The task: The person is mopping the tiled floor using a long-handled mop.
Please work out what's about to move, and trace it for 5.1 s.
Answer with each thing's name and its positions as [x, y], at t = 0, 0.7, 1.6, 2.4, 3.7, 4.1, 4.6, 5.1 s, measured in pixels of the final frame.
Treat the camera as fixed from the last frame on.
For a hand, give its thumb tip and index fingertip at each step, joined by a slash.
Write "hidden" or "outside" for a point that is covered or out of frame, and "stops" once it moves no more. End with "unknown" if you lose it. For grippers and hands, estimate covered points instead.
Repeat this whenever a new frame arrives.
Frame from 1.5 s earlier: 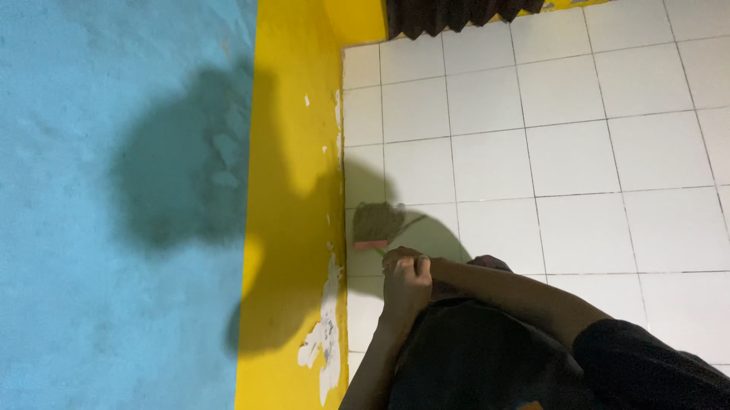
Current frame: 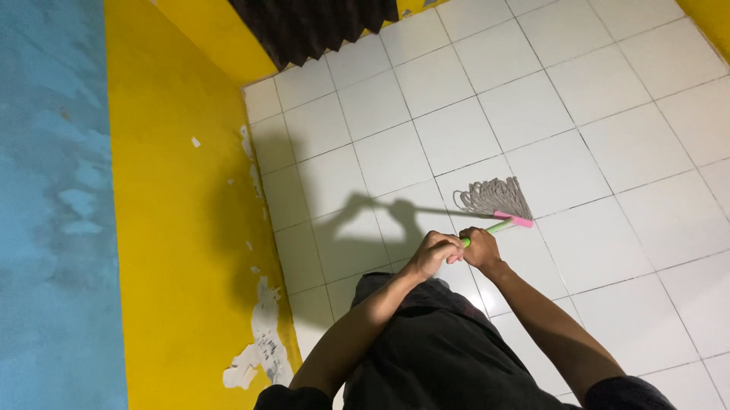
string mop with green handle and pink clamp: [509, 216] [396, 289] [263, 403] [530, 337] outside outside outside outside
left hand: [456, 250]/[446, 263] [353, 326]/[340, 344] [298, 398]/outside [497, 396]/[492, 402] outside outside outside outside
right hand: [454, 245]/[460, 237] [364, 304]/[367, 308] [303, 370]/[310, 366] [479, 365]/[486, 354] outside outside outside outside

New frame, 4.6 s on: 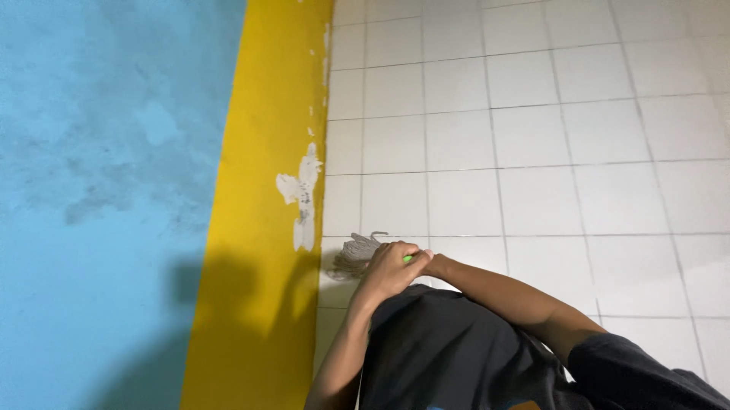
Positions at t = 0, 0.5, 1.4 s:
string mop with green handle and pink clamp: [362, 262] [551, 249] [587, 325]
left hand: [430, 253]/[416, 270] [572, 308]/[557, 310] [543, 354]/[525, 359]
right hand: [391, 272]/[382, 265] [517, 283]/[520, 281] [512, 324]/[525, 332]

